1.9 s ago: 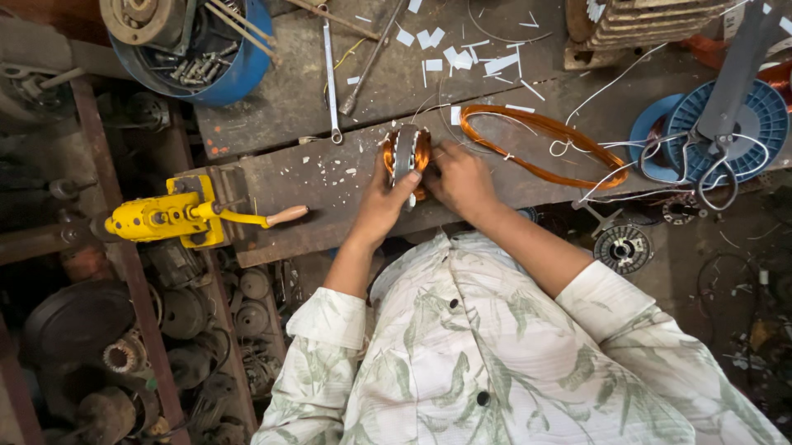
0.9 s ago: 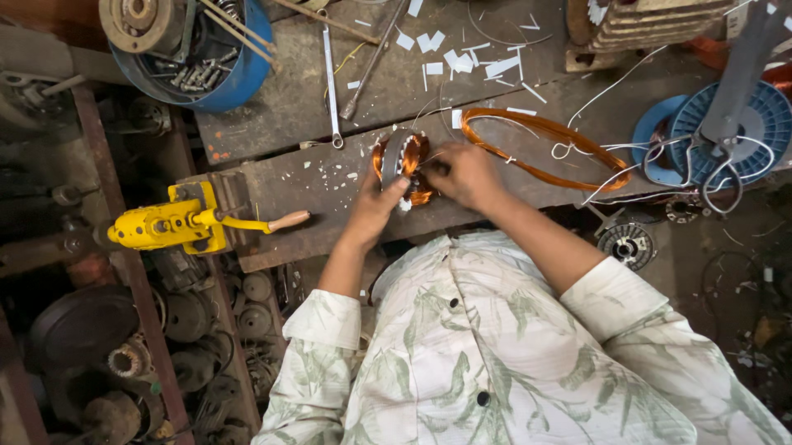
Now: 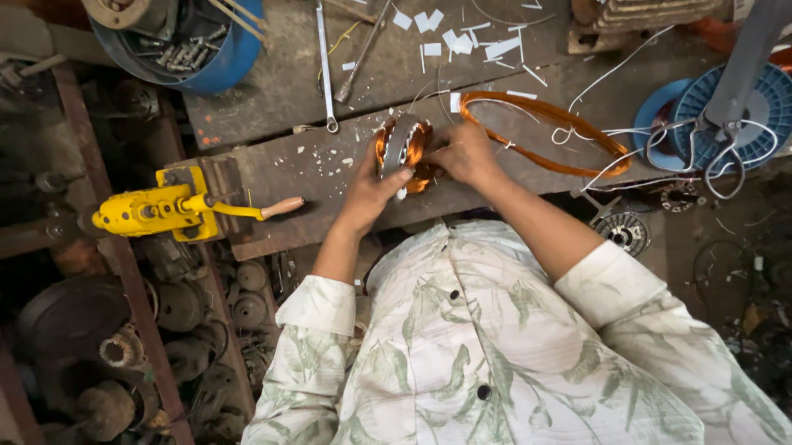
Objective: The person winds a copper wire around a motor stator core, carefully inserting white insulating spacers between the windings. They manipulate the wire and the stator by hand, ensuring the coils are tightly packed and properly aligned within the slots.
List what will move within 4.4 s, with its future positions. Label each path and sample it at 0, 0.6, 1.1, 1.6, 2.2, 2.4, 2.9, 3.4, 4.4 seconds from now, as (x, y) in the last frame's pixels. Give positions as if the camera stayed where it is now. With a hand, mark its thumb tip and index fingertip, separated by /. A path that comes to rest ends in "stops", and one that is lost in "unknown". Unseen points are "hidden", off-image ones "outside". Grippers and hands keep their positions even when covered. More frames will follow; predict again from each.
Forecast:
small stator core with copper windings: (403, 153) (408, 170) (395, 179) (395, 168) (391, 162) (391, 168) (392, 167) (387, 170) (395, 164)
left hand: (411, 173)/(389, 130) (391, 168)/(384, 137) (379, 164)/(382, 135) (379, 198)/(388, 170) (379, 188)/(383, 161) (386, 184)/(384, 155) (386, 189)/(389, 163) (376, 186)/(379, 169) (397, 188)/(393, 151)
right hand: (425, 158)/(430, 153) (425, 160)/(426, 151) (422, 156)/(420, 137) (427, 183)/(419, 166) (427, 180)/(425, 163) (421, 180)/(420, 166) (418, 181)/(422, 165) (423, 180)/(421, 165) (420, 180)/(422, 159)

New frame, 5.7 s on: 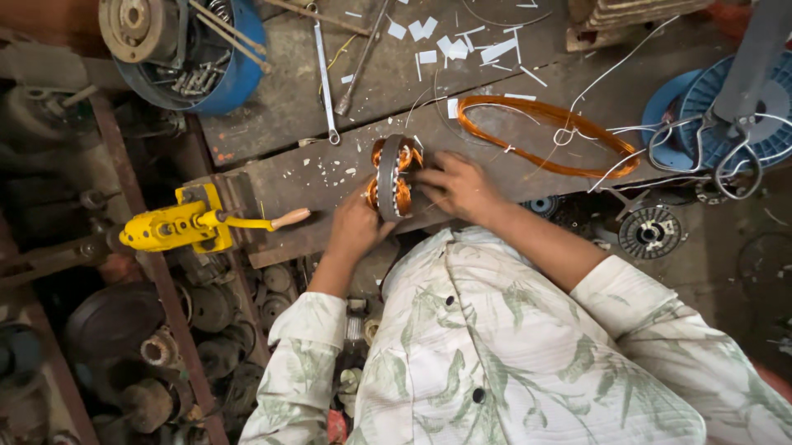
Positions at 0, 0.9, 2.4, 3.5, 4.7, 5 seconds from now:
left hand: (400, 217)/(388, 179) (394, 212)/(385, 178) (410, 214)/(389, 175) (432, 179)/(432, 152) (374, 181)/(365, 149) (373, 176)/(370, 149)
right hand: (423, 191)/(419, 174) (425, 187)/(427, 177) (458, 52)/(464, 41) (458, 165)/(462, 147) (413, 182)/(412, 170) (413, 182)/(413, 170)

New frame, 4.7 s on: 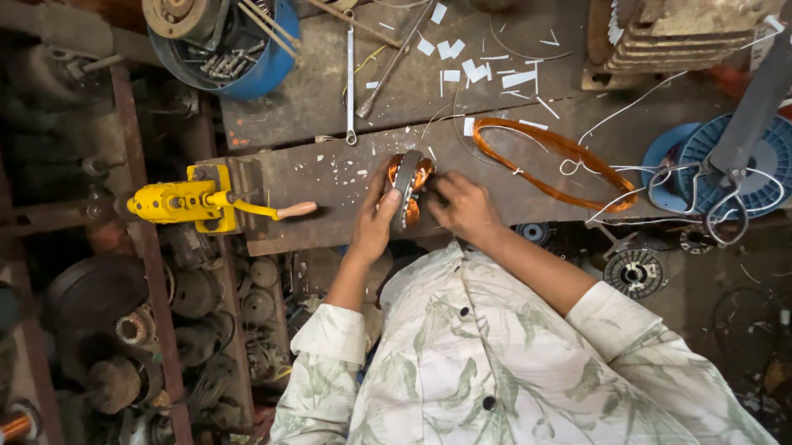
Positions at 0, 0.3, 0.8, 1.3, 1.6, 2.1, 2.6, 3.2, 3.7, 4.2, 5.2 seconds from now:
small stator core with copper windings: (408, 185) (408, 185) (410, 185) (413, 186) (404, 183) (403, 186) (409, 183) (445, 164) (440, 166) (438, 162) (476, 175)
left hand: (395, 191)/(388, 161) (394, 186)/(392, 162) (395, 184)/(395, 165) (399, 184)/(397, 160) (386, 183)/(391, 170) (380, 183)/(390, 174) (395, 175)/(386, 157) (423, 173)/(415, 167) (433, 199)/(418, 180) (427, 196)/(414, 178) (443, 187)/(439, 158)
right hand: (430, 198)/(431, 186) (430, 198)/(432, 186) (430, 195)/(435, 190) (429, 199)/(439, 196) (429, 200)/(430, 190) (443, 218)/(426, 194) (430, 208)/(426, 180) (458, 149)/(459, 154) (448, 156)/(455, 155) (444, 150)/(451, 150) (516, 164)/(500, 165)

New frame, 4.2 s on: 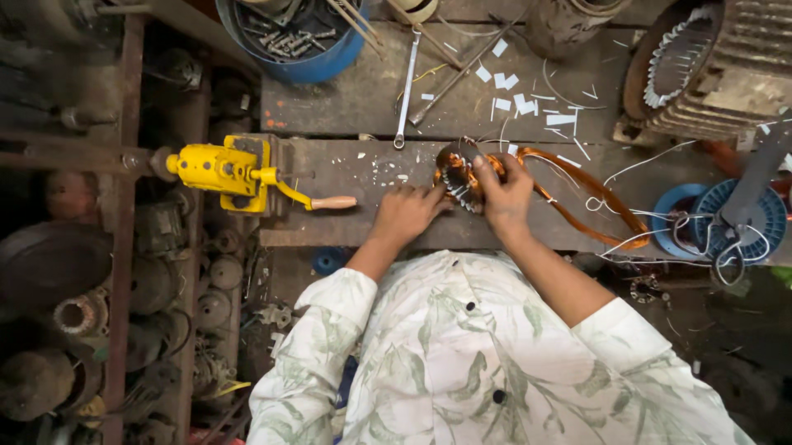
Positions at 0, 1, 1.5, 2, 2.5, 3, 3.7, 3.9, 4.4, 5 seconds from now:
small stator core with copper windings: (468, 176) (523, 191) (518, 195) (457, 199) (452, 208) (450, 206) (447, 209) (449, 203) (446, 200) (460, 188)
left hand: (449, 206)/(438, 187) (473, 198)/(471, 171) (474, 188)/(474, 170) (402, 178)/(456, 174) (422, 190)/(454, 184) (423, 184)/(455, 180) (410, 177)/(450, 179) (413, 181)/(449, 183) (404, 173)/(443, 170) (409, 167)/(440, 166)
right hand: (480, 164)/(481, 167) (569, 179)/(544, 181) (554, 184)/(543, 191) (466, 220)/(465, 197) (471, 197)/(472, 172) (473, 190)/(472, 176) (475, 192)/(469, 164) (472, 188)/(470, 172) (493, 191)/(490, 175) (448, 237)/(458, 209)

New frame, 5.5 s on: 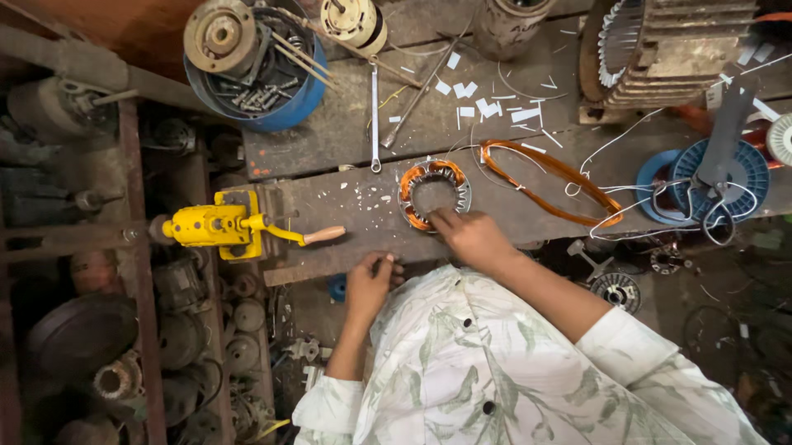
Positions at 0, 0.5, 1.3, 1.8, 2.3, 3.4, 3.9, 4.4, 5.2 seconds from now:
oval coil of copper wire: (549, 183) (539, 180) (500, 202) (488, 174) (466, 158) (463, 200) (478, 207) (469, 199) (447, 201)
left hand: (391, 258)/(397, 261) (416, 246)/(422, 242) (458, 164)/(480, 166) (445, 203)/(469, 196) (417, 195)/(441, 185) (410, 232)/(426, 221) (417, 232)/(427, 224) (407, 220)/(425, 217) (361, 216)/(368, 200)
right hand: (448, 235)/(435, 216) (516, 192)/(525, 186) (524, 299)/(511, 268) (481, 276)/(462, 247) (471, 277)/(466, 260) (470, 246)/(441, 223) (468, 203)/(485, 201) (567, 196)/(595, 167) (506, 214)/(485, 194)

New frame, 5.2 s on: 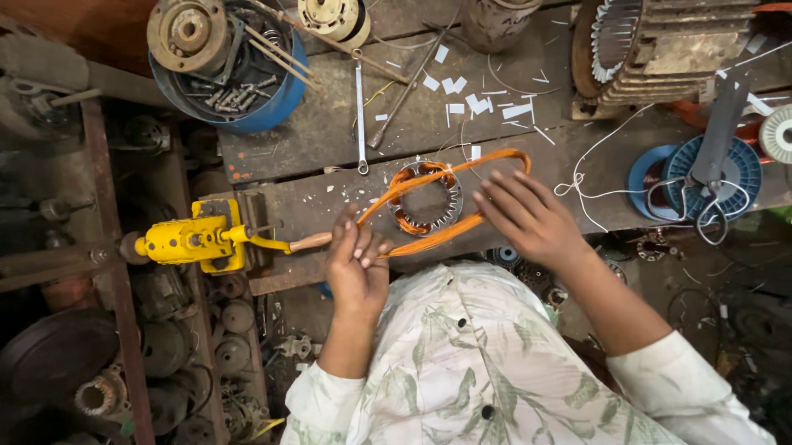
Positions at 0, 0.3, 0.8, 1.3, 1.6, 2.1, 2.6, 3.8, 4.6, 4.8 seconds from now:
oval coil of copper wire: (443, 204) (420, 180) (422, 196) (484, 208) (456, 251) (482, 233) (479, 242) (458, 227) (497, 218) (501, 210)
left hand: (354, 222)/(359, 205) (326, 212)/(329, 201) (323, 209)/(324, 199) (384, 221)/(392, 212) (356, 238)/(370, 229) (409, 247)/(425, 224) (417, 246)/(429, 222) (380, 217)/(392, 206) (396, 191)/(370, 161) (402, 187)/(386, 167)
right hand: (505, 215)/(483, 195) (549, 255)/(539, 242) (713, 188)/(726, 179) (454, 298)/(440, 246) (516, 269)/(500, 254) (503, 261)/(487, 250) (513, 242)/(504, 231) (514, 204)/(529, 158) (469, 231)/(460, 216) (466, 214)/(458, 201)

